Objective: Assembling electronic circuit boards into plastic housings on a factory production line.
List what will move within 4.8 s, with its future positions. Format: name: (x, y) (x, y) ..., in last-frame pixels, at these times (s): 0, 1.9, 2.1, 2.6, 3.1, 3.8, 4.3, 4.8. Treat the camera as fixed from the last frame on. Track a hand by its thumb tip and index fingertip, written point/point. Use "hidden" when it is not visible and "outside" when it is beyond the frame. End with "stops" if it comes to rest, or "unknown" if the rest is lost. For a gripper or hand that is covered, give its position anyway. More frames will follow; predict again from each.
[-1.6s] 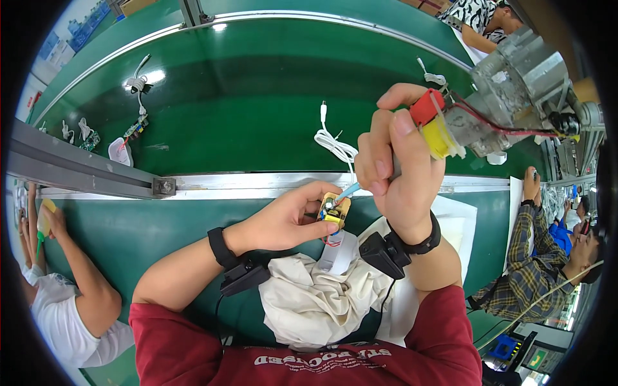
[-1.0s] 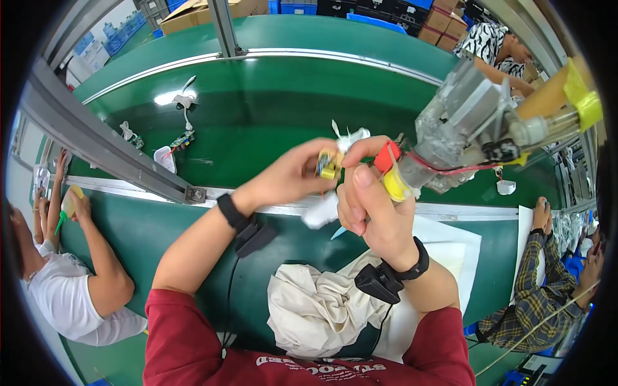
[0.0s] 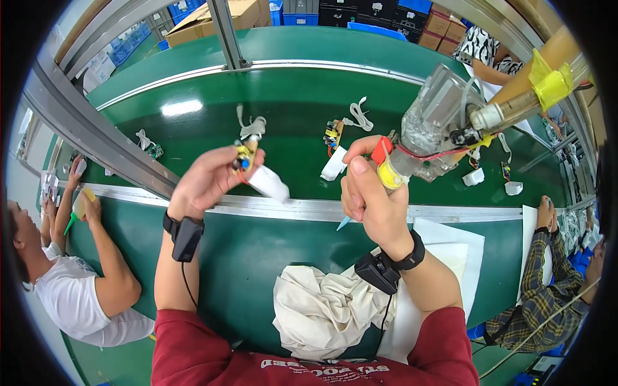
glue dispenser with blue nozzle and red switch: (403, 162) hidden (390, 149) (387, 157) (397, 157) (386, 160) (383, 157) (402, 137)
circuit board with white housing and cable: (245, 154) (312, 229) (311, 229) (292, 221) (316, 148) stops
circuit board with white housing and cable: (154, 151) (154, 151) (154, 151) (154, 151) (154, 151) (173, 139) (211, 179) (270, 229)
left hand: (236, 145)/(252, 143) (314, 243)/(331, 220) (313, 244)/(330, 220) (298, 233)/(317, 206) (290, 142)/(277, 113) (183, 144)/(177, 126) (210, 161)/(230, 160) (286, 217)/(301, 210)

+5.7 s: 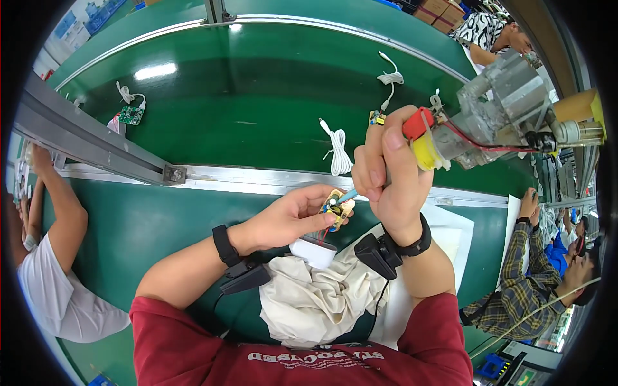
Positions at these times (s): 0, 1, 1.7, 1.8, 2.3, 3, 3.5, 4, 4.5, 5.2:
glue dispenser with blue nozzle and red switch: (443, 141) (453, 144) (442, 160) (440, 157) (455, 155) (446, 152) (452, 151) (463, 135) (436, 137) (441, 134)
circuit board with white housing and cable: (337, 208) (330, 221) (318, 113) (296, 103) (341, 115) stops
circuit board with white housing and cable: (130, 115) (130, 115) (130, 115) (130, 115) (137, 112) (197, 96) (240, 172) (311, 213) (319, 217) (319, 218)
left hand: (336, 216)/(350, 198) (324, 225)/(339, 205) (305, 133)/(312, 104) (292, 115)/(290, 84) (159, 111)/(155, 83) (188, 70)/(212, 76) (232, 151)/(257, 160) (316, 231)/(326, 207) (320, 237)/(333, 205) (320, 241)/(334, 207)
right hand: (394, 129)/(389, 140) (402, 125)/(387, 112) (379, 147)/(360, 134) (381, 142)/(360, 131) (396, 143)/(374, 133) (383, 146)/(366, 137) (390, 137)/(372, 132) (403, 110)/(376, 106) (372, 117)/(367, 130) (376, 118)/(371, 133)

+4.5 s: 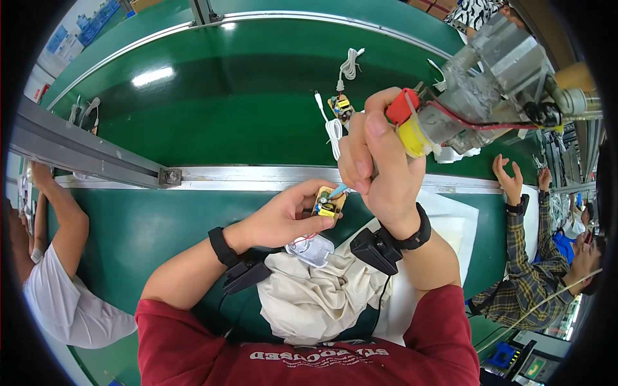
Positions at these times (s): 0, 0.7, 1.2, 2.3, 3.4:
glue dispenser with blue nozzle and red switch: (431, 125) (435, 123) (459, 125) (449, 99) (437, 121)
circuit board with white housing and cable: (329, 203) (329, 204) (316, 204) (243, 109) (243, 109)
left hand: (330, 222)/(341, 192) (331, 225)/(342, 193) (321, 223)/(335, 194) (226, 334)/(354, 317) (314, 366)/(378, 356)
right hand: (374, 110)/(370, 121) (377, 110)/(373, 124) (403, 106)/(375, 90) (373, 111)/(359, 105) (374, 113)/(353, 105)

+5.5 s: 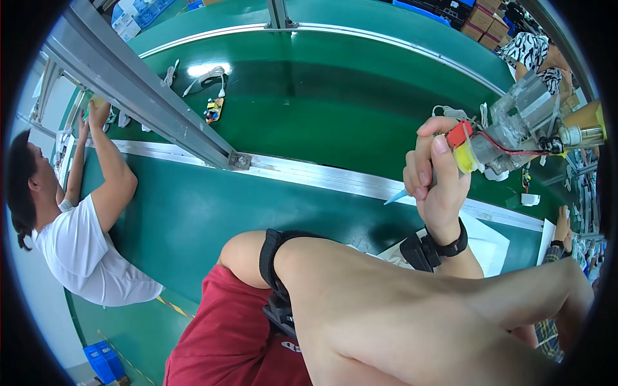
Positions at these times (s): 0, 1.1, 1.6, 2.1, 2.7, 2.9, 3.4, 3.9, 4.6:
glue dispenser with blue nozzle and red switch: (482, 150) hidden (472, 150) (476, 151) (480, 149) (477, 148) (463, 146) (454, 143) (481, 126)
circuit board with white housing and cable: (213, 109) (213, 109) (213, 109) (213, 109) (213, 109) (246, 112) (266, 114) (306, 77) (367, 191)
left hand: (427, 334)/(470, 341) (439, 371)/outside outside outside (473, 328)/(482, 339) (357, 110)/(378, 111) (267, 112)/(281, 107) (297, 86)/(304, 67) (369, 188)/(372, 181)

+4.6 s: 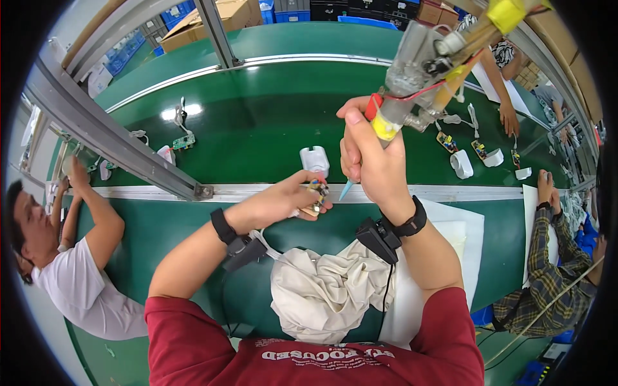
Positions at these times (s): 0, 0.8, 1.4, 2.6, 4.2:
glue dispenser with blue nozzle and red switch: (395, 112) (392, 113) (377, 116) (371, 122) hidden
circuit board with white housing and cable: (315, 196) (319, 197) (271, 164) (256, 178) (292, 205)
left hand: (321, 196)/(326, 190) (330, 209)/(339, 191) (275, 166)/(274, 151) (275, 170)/(273, 175) (313, 229)/(330, 204)
right hand: (351, 112)/(342, 115) (354, 111)/(346, 115) (337, 115)/(331, 120) (331, 122)/(325, 127) unknown

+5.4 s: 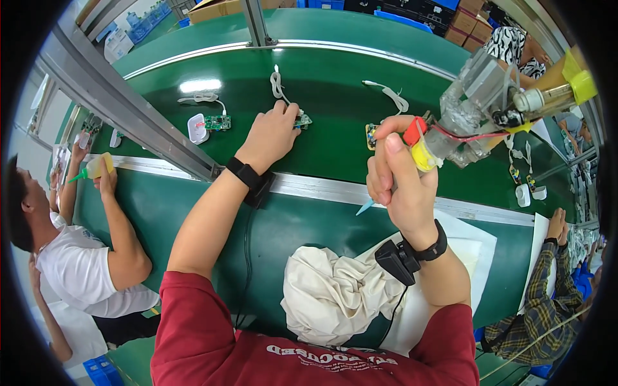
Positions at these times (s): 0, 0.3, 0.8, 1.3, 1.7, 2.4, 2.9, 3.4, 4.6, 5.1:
glue dispenser with blue nozzle and red switch: (438, 144) (438, 142) (435, 135) (447, 141) (439, 142) (424, 139) (440, 139) (438, 140) (415, 147) (412, 147)
circuit board with white housing and cable: (300, 121) (293, 134) (345, 205) (364, 205) (346, 207) (315, 204) (314, 141) stops
circuit board with white housing and cable: (217, 123) (217, 123) (217, 123) (217, 123) (217, 123) (217, 123) (217, 123) (234, 101) (329, 229) (322, 232)
left hand: (302, 129)/(298, 110) (284, 121)/(302, 127) (343, 206)/(354, 199) (355, 213)/(367, 204) (347, 215)/(359, 205) (323, 213)/(335, 199) (295, 127)/(300, 99) (235, 100)/(243, 94) (328, 236)/(339, 217) (323, 238)/(336, 222)
right hand: (394, 137)/(379, 135) (395, 132)/(380, 132) (398, 125)/(385, 127) (407, 132)/(402, 140) (396, 133)/(393, 145) (377, 127)/(361, 122) (395, 128)/(378, 128) (390, 129)/(374, 128) (356, 139)/(358, 148) (350, 139)/(357, 152)

